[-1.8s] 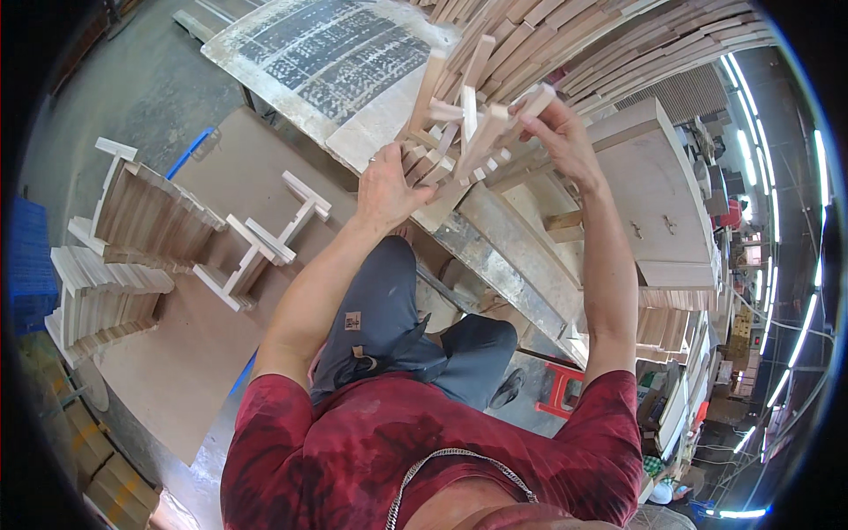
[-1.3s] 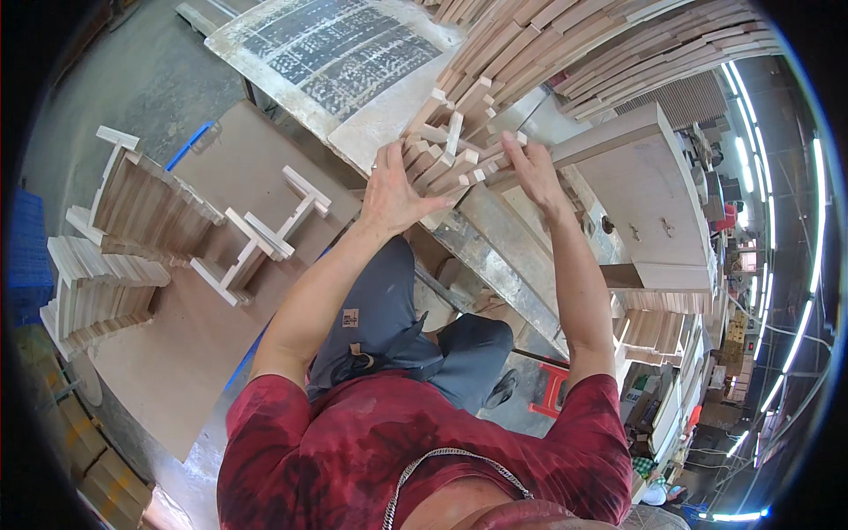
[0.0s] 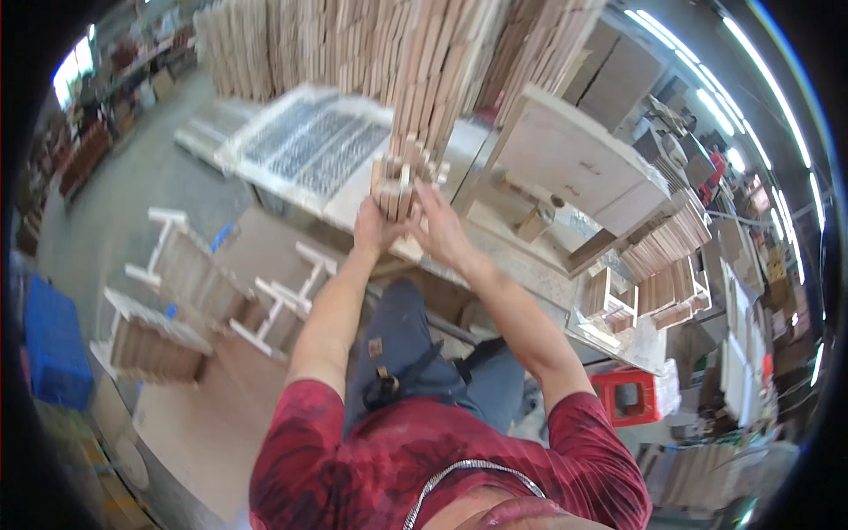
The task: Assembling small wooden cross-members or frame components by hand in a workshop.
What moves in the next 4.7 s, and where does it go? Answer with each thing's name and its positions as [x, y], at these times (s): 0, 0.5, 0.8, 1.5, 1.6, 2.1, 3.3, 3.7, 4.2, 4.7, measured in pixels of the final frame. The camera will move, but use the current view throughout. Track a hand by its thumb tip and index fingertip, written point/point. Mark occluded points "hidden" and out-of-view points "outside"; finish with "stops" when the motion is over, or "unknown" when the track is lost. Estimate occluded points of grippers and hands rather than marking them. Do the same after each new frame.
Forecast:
bundle of nested wooden cross stands: [403, 183] [384, 194] [314, 148] outside hidden outside outside outside outside outside
tall stack of nested wooden cross stands: [437, 69] [437, 69] [437, 69] [437, 69] [437, 69] [429, 41] [433, 44] [445, 40] [438, 39] [435, 39]
left hand: [409, 223]/[380, 197] [387, 229]/[362, 211] [326, 192]/[301, 169] outside unknown
right hand: [412, 219]/[417, 183] [525, 141]/[546, 101] outside outside outside outside stops

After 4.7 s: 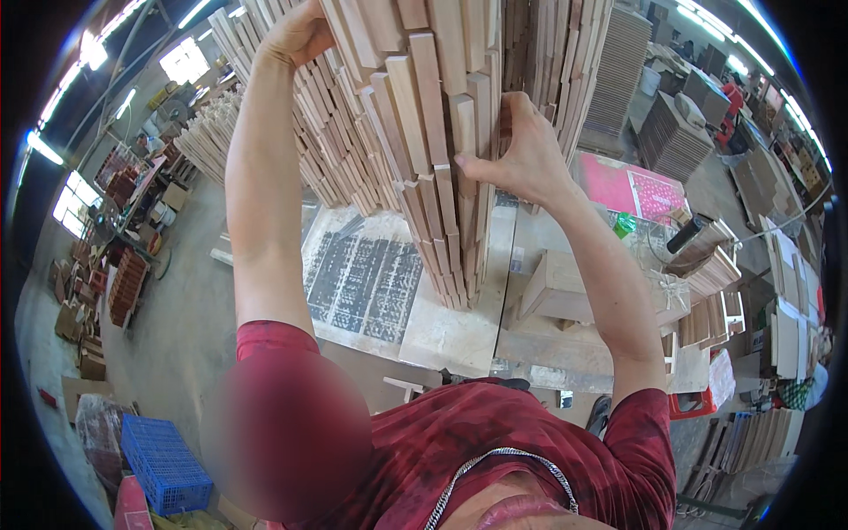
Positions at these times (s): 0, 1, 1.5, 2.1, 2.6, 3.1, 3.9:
bundle of nested wooden cross stands: [411, 29] [412, 21] [404, 32] [401, 19] outside hidden hidden
tall stack of nested wooden cross stands: [440, 172] [442, 170] [439, 172] [435, 160] [442, 144] [443, 180] [461, 201]
left hand: [318, 1]/[344, 1] [327, 9]/[362, 7] [342, 18]/[375, 28] [298, 40]/[347, 16] [366, 39]/[357, 19] [363, 24]/outside [426, 306]/[440, 320]
right hand: [468, 158]/[506, 109] [464, 161]/[505, 121] [464, 165]/[506, 119] [461, 163]/[504, 106] [424, 30]/outside [450, 11]/outside [482, 70]/[496, 31]

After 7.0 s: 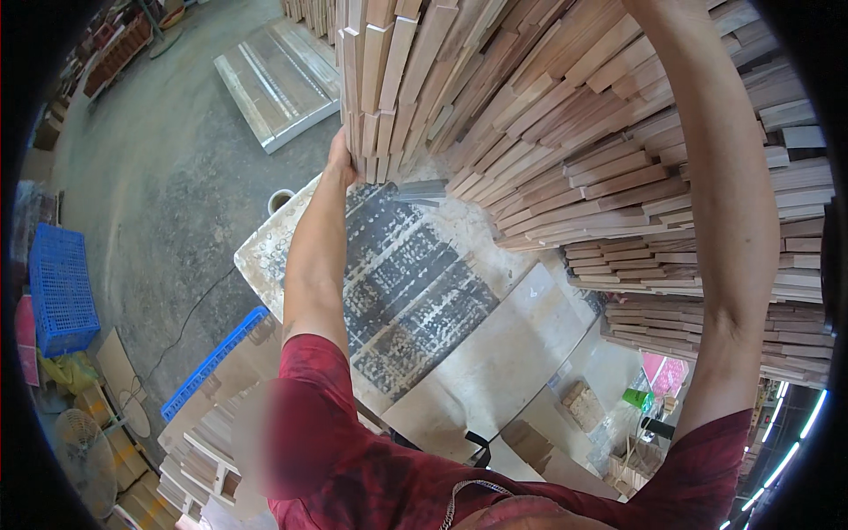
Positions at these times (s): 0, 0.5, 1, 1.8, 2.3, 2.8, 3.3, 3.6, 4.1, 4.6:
tall stack of nested wooden cross stands: [404, 66] [402, 66] [417, 65] [441, 36] [441, 36] hidden hidden hidden hidden hidden
left hand: [354, 117]/[372, 122] [355, 118]/[373, 125] [342, 118]/[361, 137] [307, 218]/[291, 195] outside [513, 521]/[521, 522] [469, 514]/[480, 513] [342, 505]/[333, 498] [307, 440]/[298, 431] [276, 431]/[269, 427]

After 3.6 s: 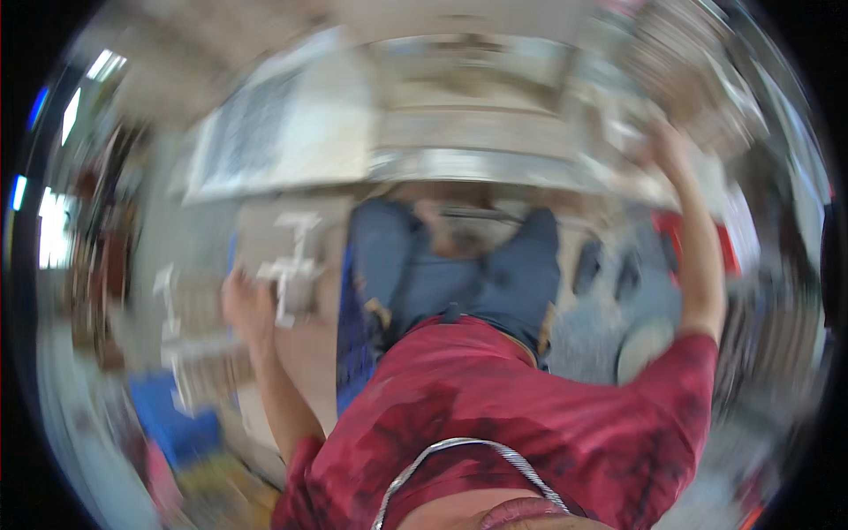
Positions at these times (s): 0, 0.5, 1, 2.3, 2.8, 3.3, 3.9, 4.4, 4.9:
wooden H-shaped frame: hidden hidden [264, 279] [472, 183] [473, 183] [471, 174] [481, 179] [476, 184] [439, 170]
wooden H-shaped frame: [645, 138] [645, 138] [631, 131] [469, 178] [469, 179] [468, 169] [476, 177] [474, 180] [435, 170]
left hand: [265, 274]/[247, 262] [294, 286]/[285, 282] [268, 295]/[265, 296] [456, 191]/[460, 196] [452, 192]/[456, 193] [453, 184]/[459, 184] [472, 187]/[476, 181] [467, 189]/[472, 165] [423, 190]/[422, 160]
right hand: [653, 149]/[656, 136] [691, 162]/[687, 142] [630, 160]/[626, 164] [486, 196]/[486, 196] [484, 201]/[484, 196] [483, 198]/[484, 191] [476, 179]/[474, 190] [479, 181]/[481, 155] [460, 190]/[459, 164]

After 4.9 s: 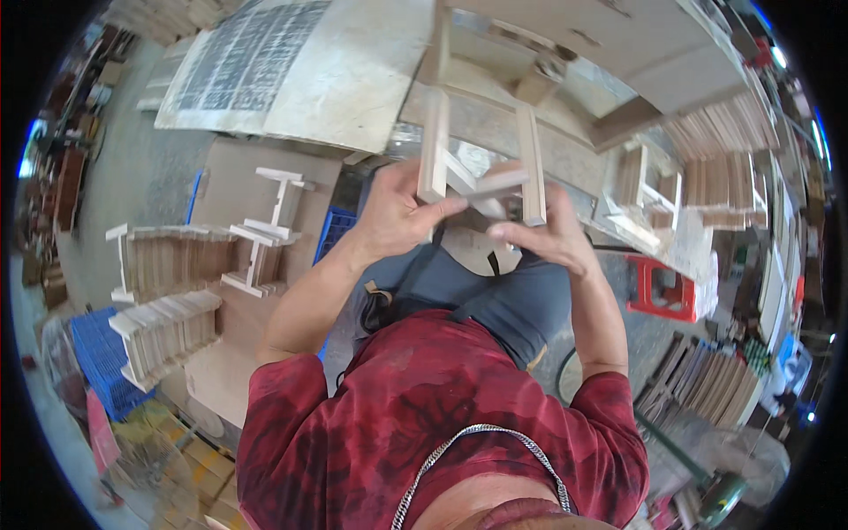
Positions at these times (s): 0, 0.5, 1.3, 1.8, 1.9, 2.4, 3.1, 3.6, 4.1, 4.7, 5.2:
wooden H-shaped frame: [480, 185] [350, 69] [345, 74] [341, 76] [341, 76] [341, 76] [341, 76] [341, 76] [341, 76] [341, 76] [334, 80]
wooden H-shaped frame: [472, 183] [350, 69] [345, 74] [341, 76] [341, 76] [341, 76] [341, 76] [341, 76] [341, 76] [341, 76] [334, 80]
wooden H-shaped frame: [252, 261] [252, 261] [238, 273] [201, 226] [220, 198] [528, 264] [492, 212] [497, 221] [427, 184] [313, 54] [323, 74]
wooden H-shaped frame: [656, 195] [656, 195] [656, 195] [647, 189] [652, 191] [537, 226] [493, 205] [495, 225] [420, 189] [311, 54] [322, 74]
left hand: [457, 205]/[462, 169] [273, 195]/[255, 174] [248, 278]/[236, 279] [215, 232]/[220, 236] [233, 215]/[238, 212] [497, 271]/[502, 250] [481, 224]/[473, 217] [493, 230]/[491, 207] [404, 193]/[407, 166] [328, 140]/[286, 116] [360, 115]/[326, 98]
right hand: [497, 215]/[500, 183] [376, 92]/[382, 85] [675, 205]/[680, 193] [655, 208]/[656, 196] [659, 210]/[661, 201] [533, 256]/[531, 242] [500, 237]/[501, 234] [509, 212]/[503, 211] [506, 168]/[486, 158] [368, 36]/[365, 27] [369, 62]/[381, 62]

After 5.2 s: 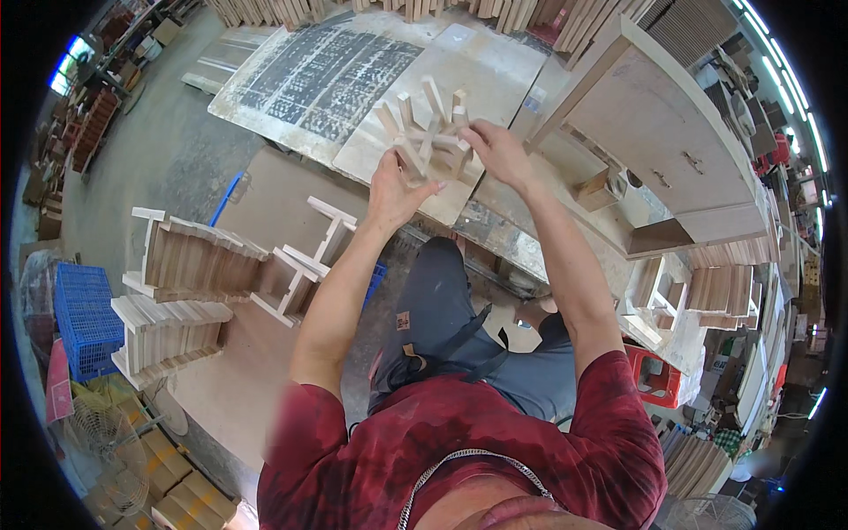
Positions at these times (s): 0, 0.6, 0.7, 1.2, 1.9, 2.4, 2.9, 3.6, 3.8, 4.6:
wooden H-shaped frame: [288, 290] [288, 290] [288, 290] [288, 290] [288, 290] [292, 285] [259, 291] [553, 336] [549, 325] [547, 320]
wooden H-shaped frame: [662, 298] [662, 298] [662, 298] [662, 298] [662, 298] [683, 312] [607, 323] [547, 324] [541, 313] [510, 285]
left hand: [439, 182]/[407, 152] [431, 180]/[415, 154] [430, 176]/[413, 154] [430, 171]/[387, 137] [294, 297]/[269, 291] [290, 295]/[282, 292] [271, 302]/[269, 296] [531, 338]/[525, 331] [529, 327]/[524, 321] [509, 308]/[513, 293]
right hand: [463, 134]/[470, 135] [447, 174]/[467, 152] [446, 174]/[468, 156] [459, 176]/[483, 159] [651, 303]/[659, 295] [679, 323]/[683, 322] [589, 329]/[592, 324] [541, 346]/[542, 333] [537, 339]/[535, 324] [534, 323]/[531, 319]

